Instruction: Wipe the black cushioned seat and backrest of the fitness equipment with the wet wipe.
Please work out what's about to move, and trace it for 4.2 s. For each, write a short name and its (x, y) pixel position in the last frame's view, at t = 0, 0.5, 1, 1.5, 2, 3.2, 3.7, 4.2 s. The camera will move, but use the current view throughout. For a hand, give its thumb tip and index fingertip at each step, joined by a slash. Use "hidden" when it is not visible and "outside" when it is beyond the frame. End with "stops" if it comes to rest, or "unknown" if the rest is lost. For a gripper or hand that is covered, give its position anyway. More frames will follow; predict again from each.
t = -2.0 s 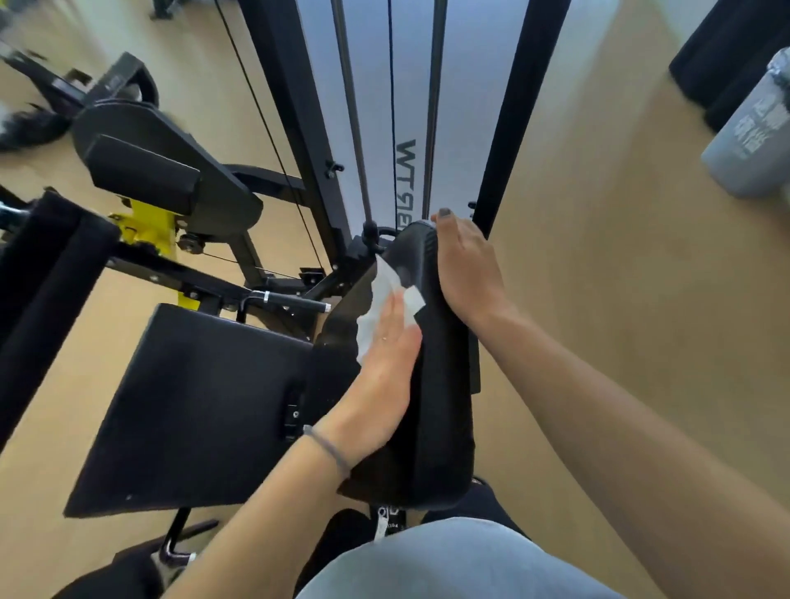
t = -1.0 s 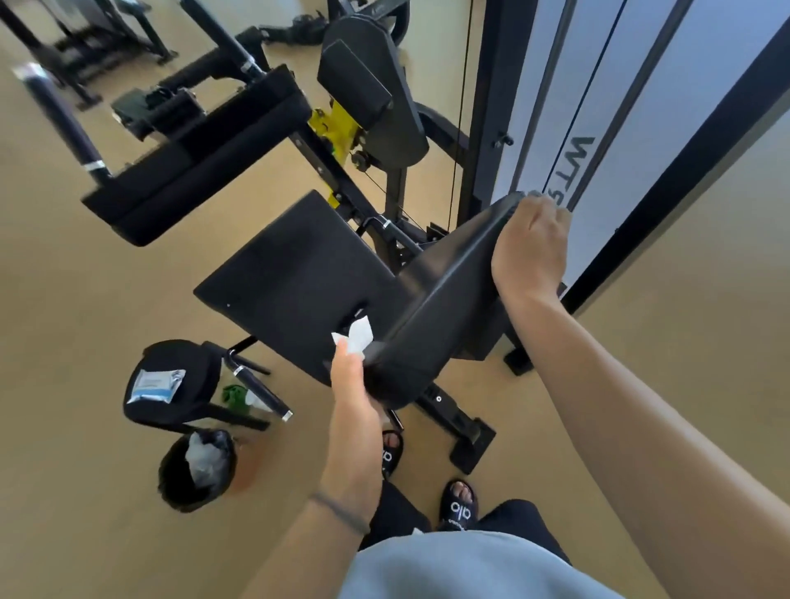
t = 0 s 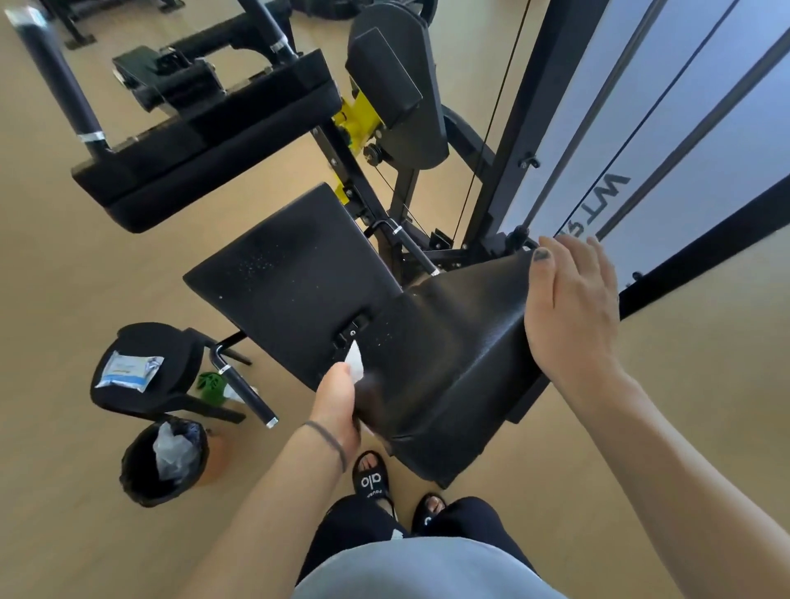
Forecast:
white wet wipe: (354, 362) (444, 310) (462, 299) (441, 347) (385, 368) (343, 358) (390, 300) (390, 314)
left hand: (361, 366)/(380, 370) (459, 299)/(462, 315) (474, 301)/(469, 328) (457, 355)/(411, 313) (328, 356)/(334, 357) (330, 371)/(349, 381) (329, 364)/(342, 387) (335, 359)/(342, 380)
right hand: (553, 254)/(545, 238) (549, 252)/(523, 247) (502, 245)/(479, 253) (422, 333)/(387, 327) (413, 371)/(420, 377) (348, 357)/(360, 377) (394, 302)/(404, 314) (395, 311)/(398, 322)

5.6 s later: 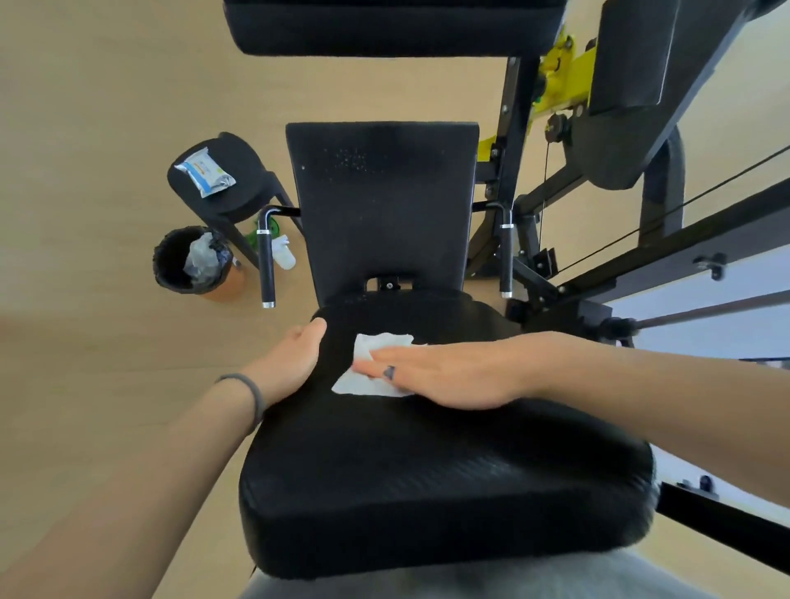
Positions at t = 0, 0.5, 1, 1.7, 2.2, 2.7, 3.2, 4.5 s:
white wet wipe: hidden (467, 333) (526, 325) (469, 297) (369, 302) (502, 303) (484, 318) (310, 311)
left hand: (324, 321)/(315, 334) (466, 357)/(454, 374) (431, 351)/(425, 364) (438, 347)/(429, 354) (431, 346)/(428, 354) (434, 349)/(428, 358) (425, 349)/(426, 367) (248, 350)/(264, 343)

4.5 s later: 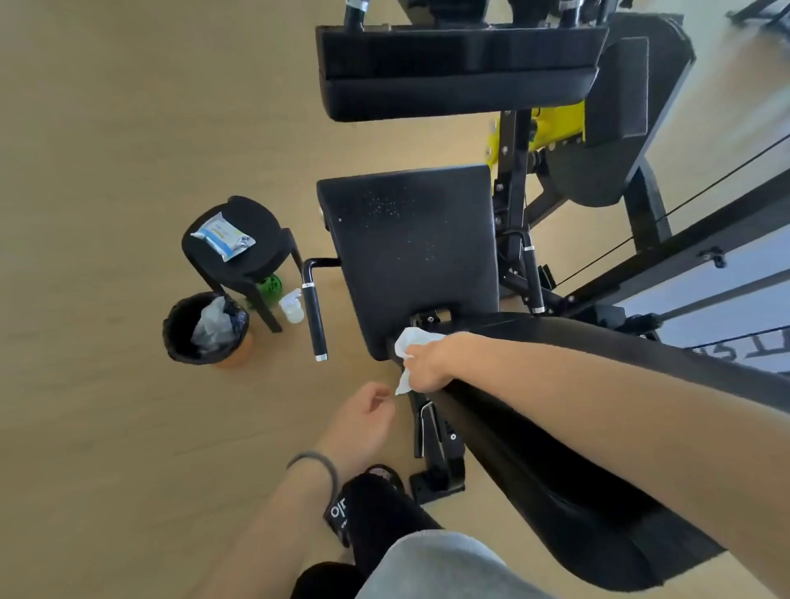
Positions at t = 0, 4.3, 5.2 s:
white wet wipe: (413, 350) (544, 310) (468, 308)
left hand: (389, 396)/(394, 387) (390, 327)/(394, 332) (392, 345)/(378, 346)
right hand: (416, 381)/(419, 362) (530, 301)/(546, 316) (491, 297)/(487, 313)

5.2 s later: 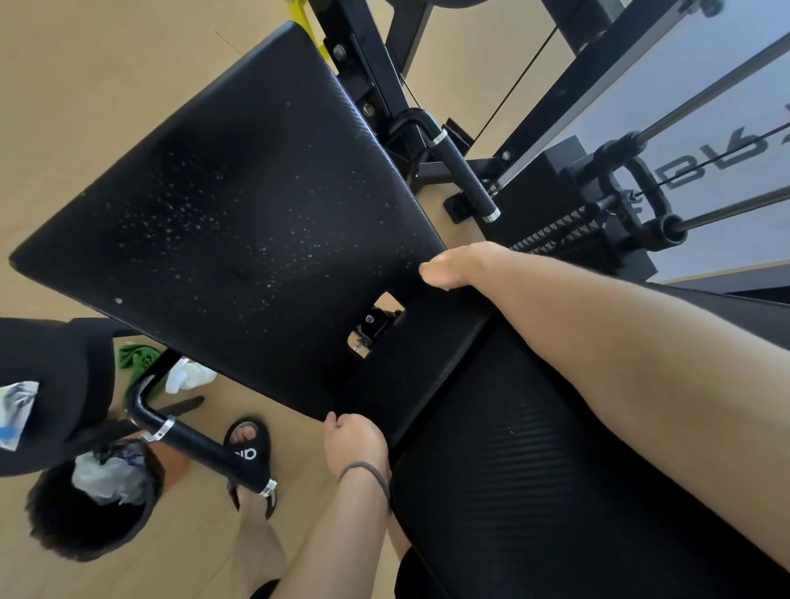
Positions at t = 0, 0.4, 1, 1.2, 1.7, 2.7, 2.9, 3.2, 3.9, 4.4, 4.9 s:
white wet wipe: (424, 319) (379, 340) (450, 297) (363, 382) (380, 348) (176, 434) (232, 458) (213, 446) (165, 417) (258, 443) (219, 334)
left hand: (351, 422)/(332, 425) (338, 419)/(363, 431) (347, 414)/(349, 414) (334, 420)/(350, 432) (219, 450)/(235, 414) (145, 415)/(168, 393) (162, 420)/(168, 404) (160, 417)/(166, 397) (162, 400)/(166, 395) (160, 422)/(168, 398) (160, 415)/(168, 403)
right hand: (441, 268)/(446, 289) (392, 360)/(392, 365) (428, 338)/(456, 330) (348, 430)/(365, 405) (359, 395)/(382, 372) (184, 426)/(195, 420) (227, 454)/(239, 441) (168, 413)/(176, 391) (175, 416)/(179, 400) (263, 439)/(260, 423) (198, 364)/(210, 320)

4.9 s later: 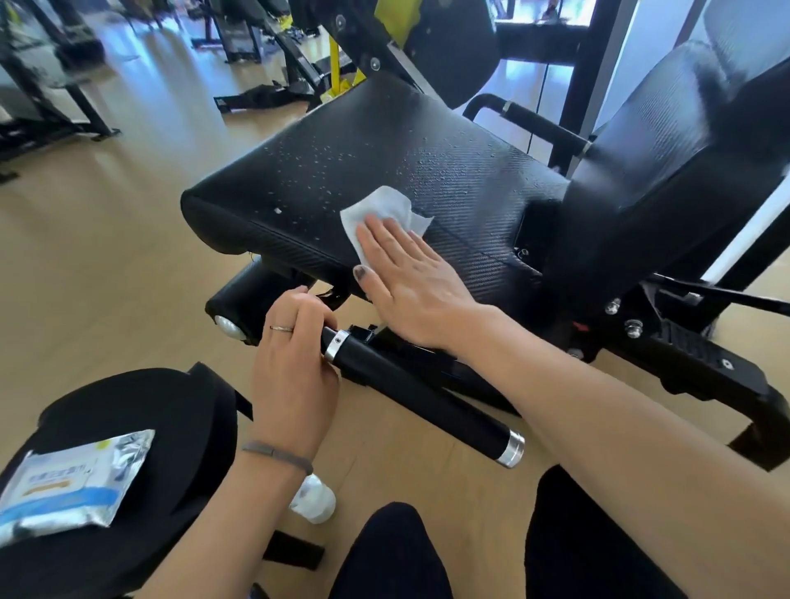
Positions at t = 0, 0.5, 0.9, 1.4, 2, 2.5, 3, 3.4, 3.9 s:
white wet wipe: (383, 220) (421, 238) (515, 262) (525, 281) (446, 228) (357, 209) (346, 222) (330, 221) (193, 176)
left hand: (329, 332)/(333, 330) (325, 343)/(332, 330) (347, 265)/(369, 238) (402, 287)/(404, 275) (385, 285)/(392, 271) (358, 269)/(353, 281) (331, 259)/(338, 276) (242, 240)/(244, 244) (156, 185)/(210, 186)
right hand: (364, 265)/(367, 221) (403, 274)/(402, 236) (498, 299)/(505, 270) (493, 303)/(520, 281) (416, 248)/(423, 219) (351, 252)/(330, 216) (352, 285)/(316, 249) (346, 276)/(313, 258) (210, 241)/(196, 221)

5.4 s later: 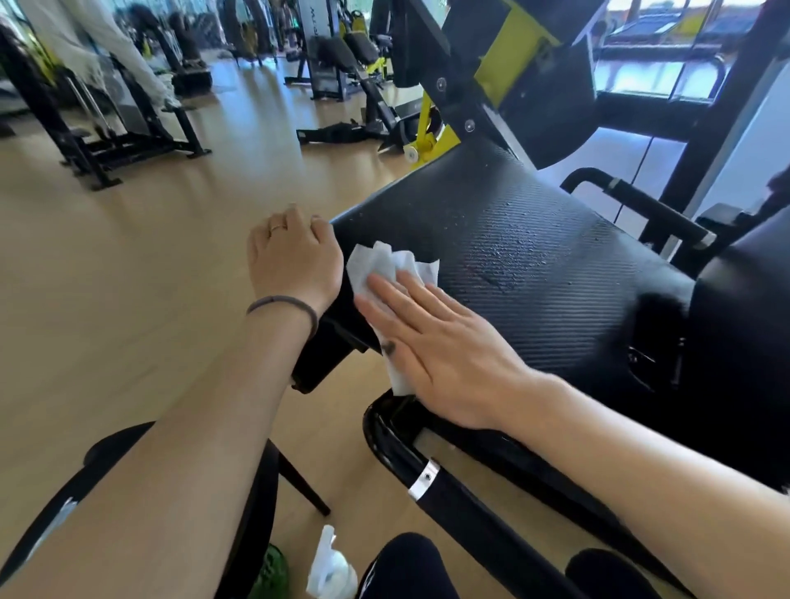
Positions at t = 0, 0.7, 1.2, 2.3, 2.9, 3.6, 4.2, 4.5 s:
white wet wipe: (390, 274) (410, 193) (414, 226) (525, 269) (623, 277) (623, 238) (640, 287) (671, 251)
left hand: (300, 217)/(295, 219) (298, 220)/(310, 242) (316, 218)/(298, 232) (462, 326)/(412, 269) (532, 295)/(522, 205) (561, 298)/(521, 206) stops
right hand: (393, 341)/(363, 292) (395, 207)/(375, 190) (405, 256)/(384, 225) (512, 306)/(514, 271) (587, 285)/(622, 280) (580, 240)/(609, 240) (640, 276)/(690, 303) (631, 236)/(671, 253)

